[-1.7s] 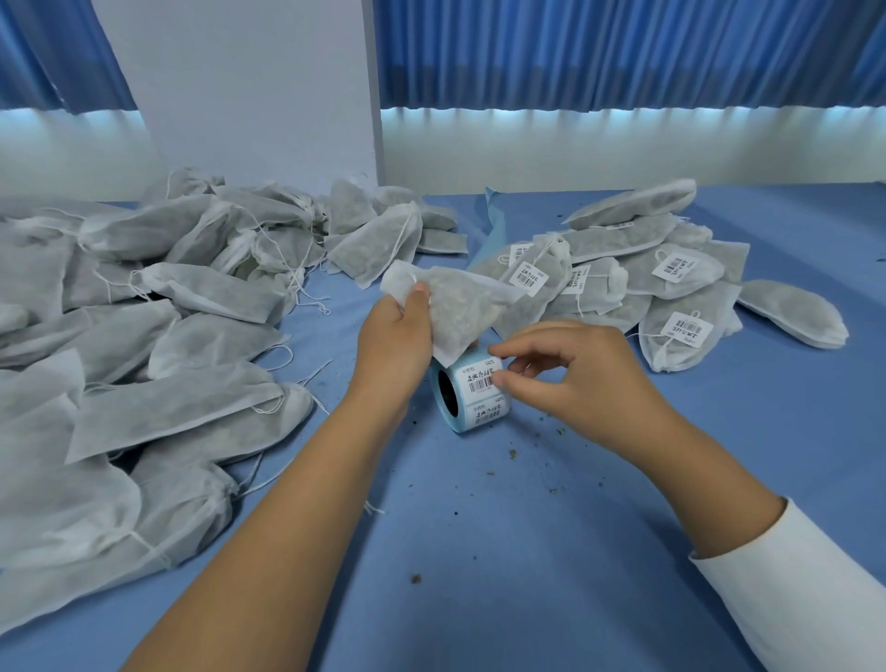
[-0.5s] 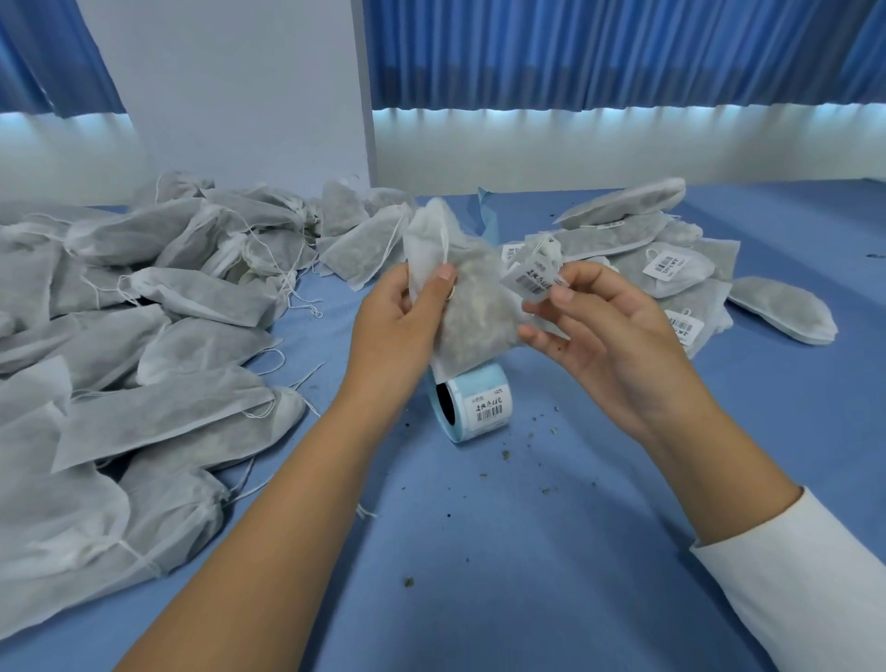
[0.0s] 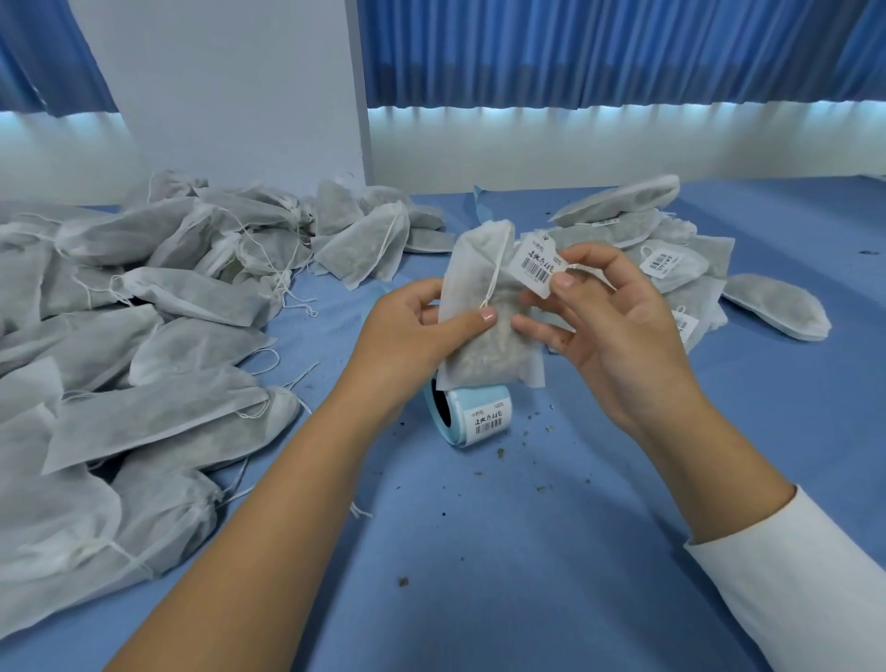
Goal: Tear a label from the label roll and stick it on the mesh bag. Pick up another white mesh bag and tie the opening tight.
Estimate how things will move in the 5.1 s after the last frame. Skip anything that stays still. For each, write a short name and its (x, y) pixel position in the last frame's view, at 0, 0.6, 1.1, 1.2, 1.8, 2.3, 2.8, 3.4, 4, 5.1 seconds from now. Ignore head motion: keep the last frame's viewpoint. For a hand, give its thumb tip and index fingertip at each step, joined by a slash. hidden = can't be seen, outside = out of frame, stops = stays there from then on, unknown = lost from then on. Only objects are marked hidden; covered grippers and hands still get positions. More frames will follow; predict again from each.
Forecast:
white mesh bag: (489, 308) (498, 328) (496, 328) (496, 331) (498, 337) (506, 338) (492, 322) (603, 151) (525, 218) (525, 218)
white mesh bag: (152, 416) (152, 416) (152, 416) (152, 416) (152, 416) (152, 416) (152, 416) (152, 416) (152, 416) (111, 415)
white barcode label: (536, 265) (527, 273) (505, 306) (504, 309) (500, 312) (506, 312) (484, 296) (620, 124) hidden hidden
left hand: (491, 314)/(487, 289) (509, 338)/(502, 306) (507, 337)/(504, 304) (508, 337)/(505, 304) (479, 284)/(478, 329) (494, 300)/(505, 306) (469, 285)/(480, 305) (426, 271)/(448, 296) (330, 346)/(331, 325) (261, 358)/(284, 332)
right hand: (550, 280)/(554, 251) (547, 276)/(562, 219) (524, 299)/(539, 246) (520, 304)/(538, 252) (506, 308)/(541, 269) (523, 298)/(510, 294) (518, 308)/(534, 282) (584, 253)/(607, 204) (511, 325)/(497, 304) (485, 347)/(469, 333)

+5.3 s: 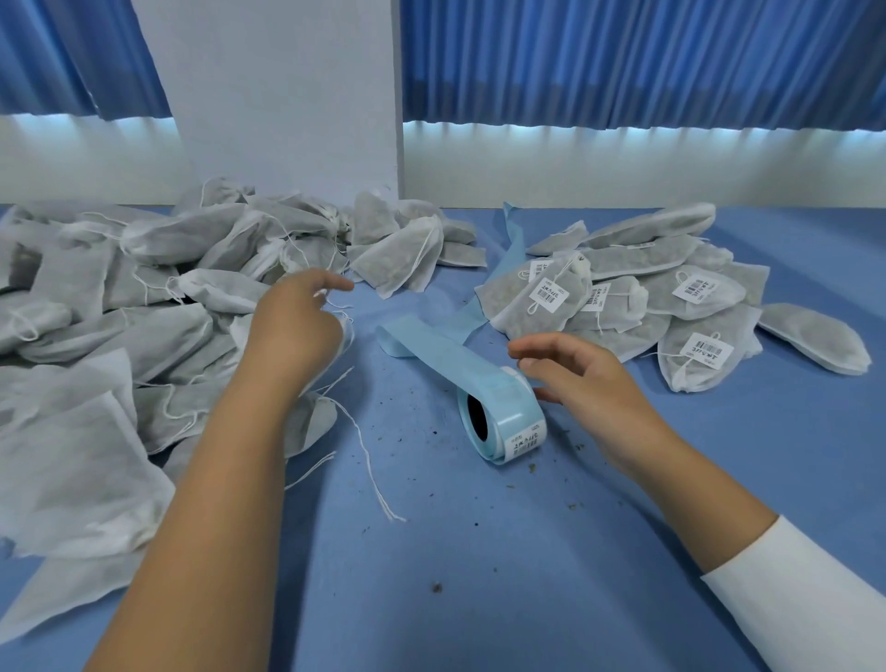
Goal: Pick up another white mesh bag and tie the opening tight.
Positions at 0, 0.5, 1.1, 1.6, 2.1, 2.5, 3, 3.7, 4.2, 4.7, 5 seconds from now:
white mesh bag: (246, 339) (459, 354) (458, 418) (467, 416) (467, 452) (508, 441) (508, 440) (497, 443) (486, 440) (488, 446) (499, 444)
left hand: (325, 320)/(353, 282) (451, 310)/(487, 267) (507, 337)/(514, 330) (507, 306)/(536, 330) (536, 360)/(539, 380) (520, 331)/(544, 353) (532, 332)/(539, 356) (546, 344)/(553, 350) (534, 338)/(531, 351) (541, 348)/(547, 361) (542, 338)/(550, 352)
right hand: (523, 361)/(508, 346) (506, 352)/(508, 337) (537, 333)/(527, 331) (560, 318)/(552, 314) (547, 330)/(534, 334) (546, 341)/(552, 307) (528, 351)/(555, 337) (558, 344)/(568, 330) (539, 353)/(564, 333) (537, 351)/(556, 334) (531, 350)/(546, 345)

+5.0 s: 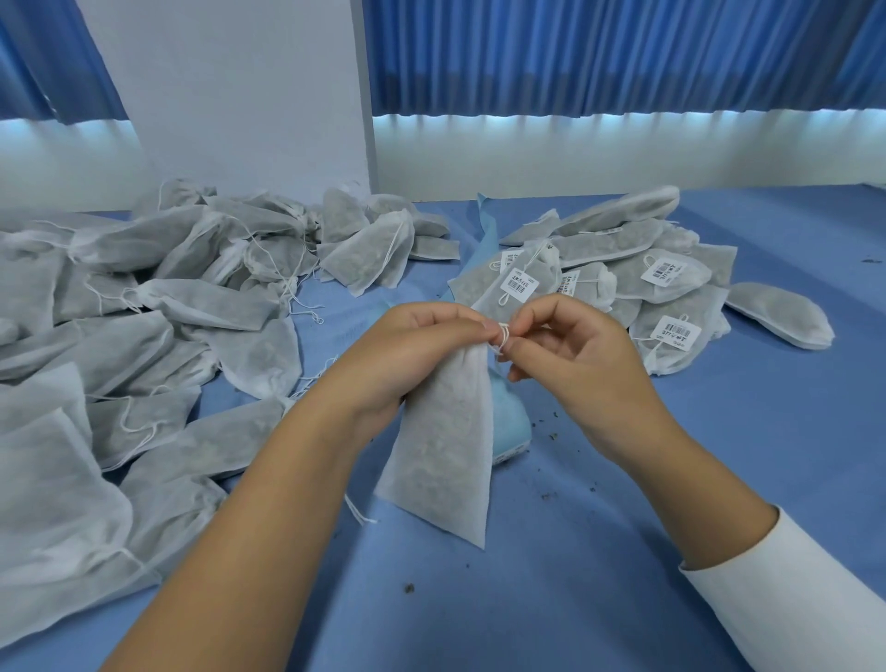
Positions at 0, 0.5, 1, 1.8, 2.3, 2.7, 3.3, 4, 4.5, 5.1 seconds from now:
white mesh bag: (443, 443) (443, 434) (445, 437) (447, 442) (435, 460) (456, 461) (441, 440) (438, 364) (475, 327) (455, 307)
left hand: (503, 330)/(513, 343) (497, 317)/(506, 325) (501, 319)/(503, 329) (487, 319)/(501, 339) (504, 325)/(513, 344) (513, 331)/(526, 347) (464, 299)/(499, 304) (417, 267)/(413, 258) (454, 265)/(457, 286) (439, 280)/(443, 305)
right hand: (496, 342)/(509, 336) (501, 329)/(498, 323) (505, 326)/(505, 328) (516, 314)/(511, 319) (549, 299)/(545, 303) (561, 289)/(559, 295) (573, 278)/(571, 286) (462, 357)/(455, 357) (499, 320)/(497, 323) (518, 340)/(505, 304)

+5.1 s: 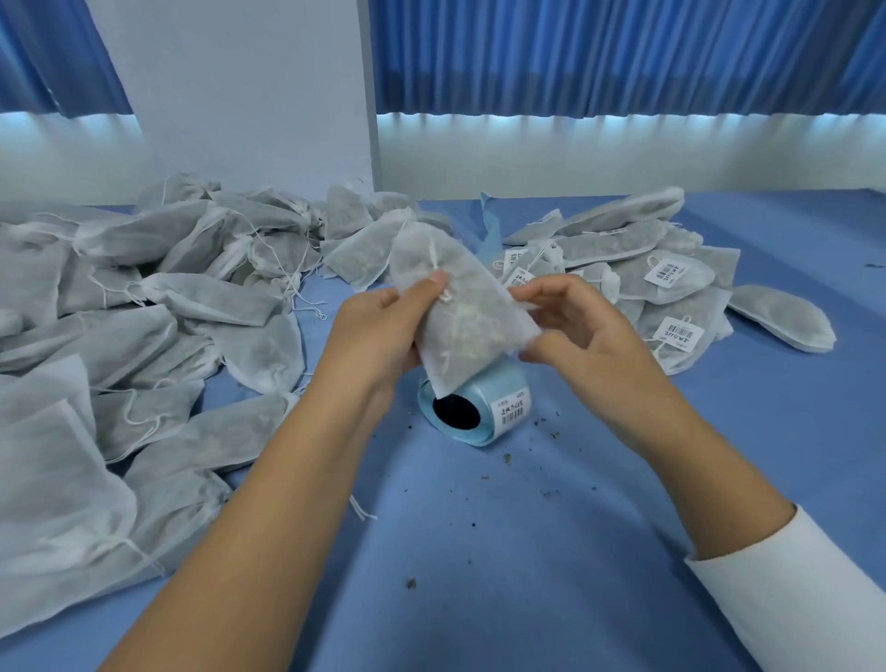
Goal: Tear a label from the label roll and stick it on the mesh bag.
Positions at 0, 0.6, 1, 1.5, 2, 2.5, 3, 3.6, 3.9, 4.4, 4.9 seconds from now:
white mesh bag: (460, 305) (439, 302) (444, 307) (448, 310) (450, 314) (451, 312) (448, 314) (444, 314) (464, 303) (501, 338) (502, 345)
white barcode label: (511, 409) (466, 390) (465, 388) (470, 390) (470, 390) (473, 390) (472, 391) (509, 349) (534, 295) (525, 307) (522, 320)
left hand: (444, 277)/(447, 302) (401, 276)/(427, 298) (404, 286)/(427, 312) (410, 281)/(432, 308) (414, 280)/(428, 312) (416, 279)/(434, 311) (415, 279)/(429, 313) (415, 278)/(427, 311) (458, 274)/(456, 283) (514, 337)/(501, 317) (512, 299)/(504, 329)
right hand: (522, 338)/(510, 302) (476, 369)/(476, 339) (483, 383)/(472, 368) (487, 379)/(478, 364) (485, 384)/(475, 365) (484, 381)/(478, 364) (488, 375)/(481, 371) (523, 341)/(530, 343) (543, 302)/(555, 294) (537, 305)/(551, 284) (517, 317)/(551, 293)

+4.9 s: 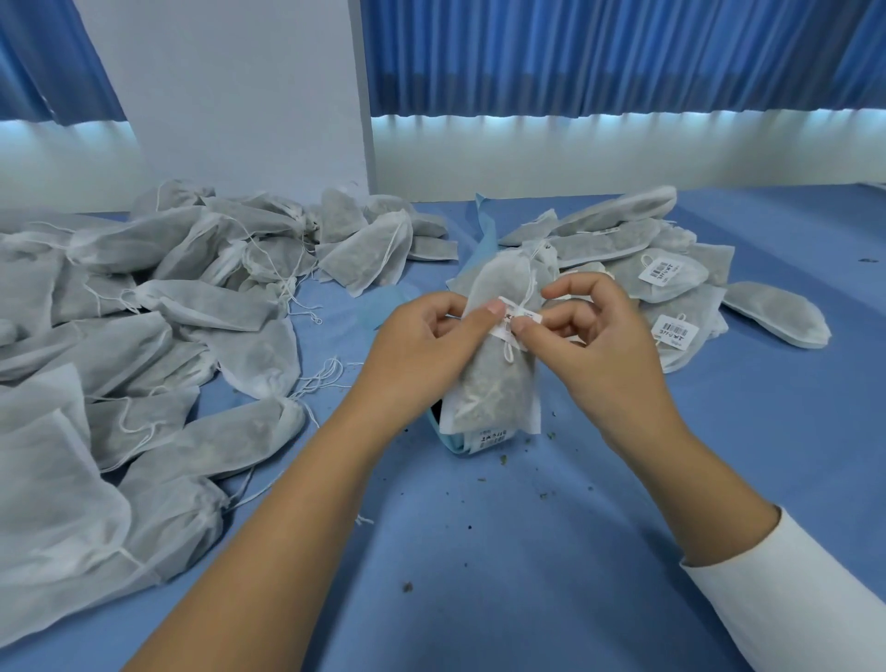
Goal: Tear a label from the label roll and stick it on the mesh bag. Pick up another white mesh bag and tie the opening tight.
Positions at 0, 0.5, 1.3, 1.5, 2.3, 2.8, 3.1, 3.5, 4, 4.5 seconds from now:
white mesh bag: (496, 346) (504, 350) (492, 301) (499, 310) (488, 226) stops
white mesh bag: (256, 358) (256, 358) (256, 358) (256, 358) (218, 348) (339, 335) (385, 328) (441, 345) (455, 341) (383, 387)
white barcode label: (514, 321) (516, 311) (477, 263) (484, 282) hidden hidden hidden hidden hidden hidden
left hand: (504, 300)/(497, 331) (504, 293)/(506, 324) (448, 279)/(456, 306) (407, 273)/(426, 294) (311, 365)/(288, 338) (353, 317)/(346, 308) (384, 289)/(385, 270) (462, 308)/(466, 304) (496, 323)/(507, 315) (450, 316)/(458, 325)
right hand: (509, 318)/(543, 294) (524, 303)/(503, 313) (520, 314)/(550, 301) (535, 318)/(545, 305) (513, 338)/(499, 316) (507, 345)/(493, 324) (505, 328)/(494, 316) (456, 355)/(454, 338) (498, 322)/(484, 332) (502, 328)/(494, 341)

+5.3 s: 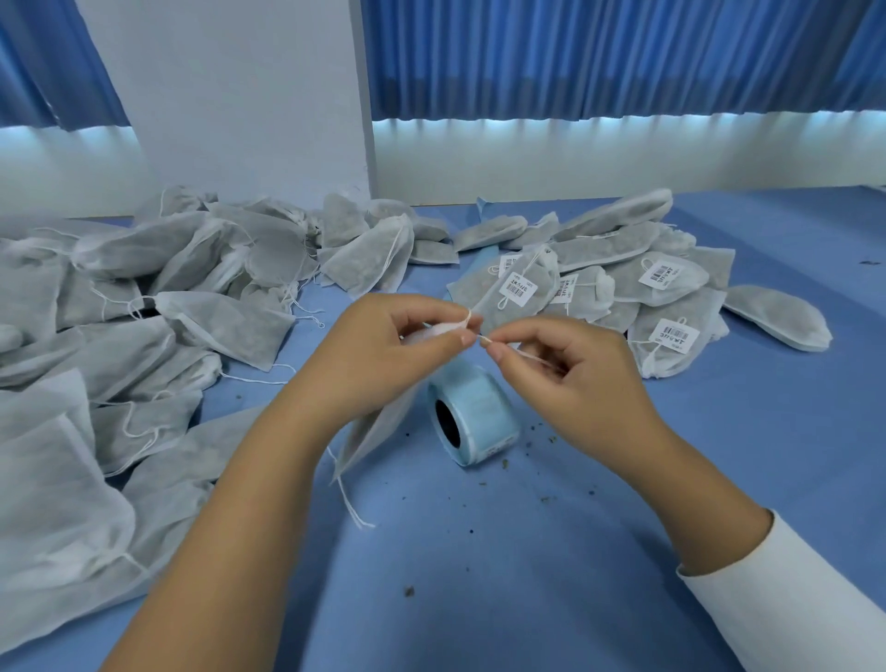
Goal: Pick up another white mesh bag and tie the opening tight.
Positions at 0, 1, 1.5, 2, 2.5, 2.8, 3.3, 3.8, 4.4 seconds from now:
white mesh bag: (381, 416) (423, 435) (419, 440) (417, 443) (418, 445) (419, 442) (422, 435) (426, 445) (418, 455)
left hand: (471, 334)/(484, 322) (490, 325)/(506, 347) (500, 338)/(509, 350) (495, 337)/(496, 359) (496, 346)/(503, 371) (492, 329)/(509, 355) (491, 319)/(506, 335) (508, 351)/(525, 344) (490, 342)/(501, 362)
right hand: (491, 346)/(483, 347) (496, 344)/(518, 323) (510, 346)/(519, 330) (499, 352)/(517, 336) (499, 358)/(514, 336) (499, 345)/(513, 336) (498, 336)/(496, 326) (513, 324)/(511, 325) (547, 297)/(542, 300)

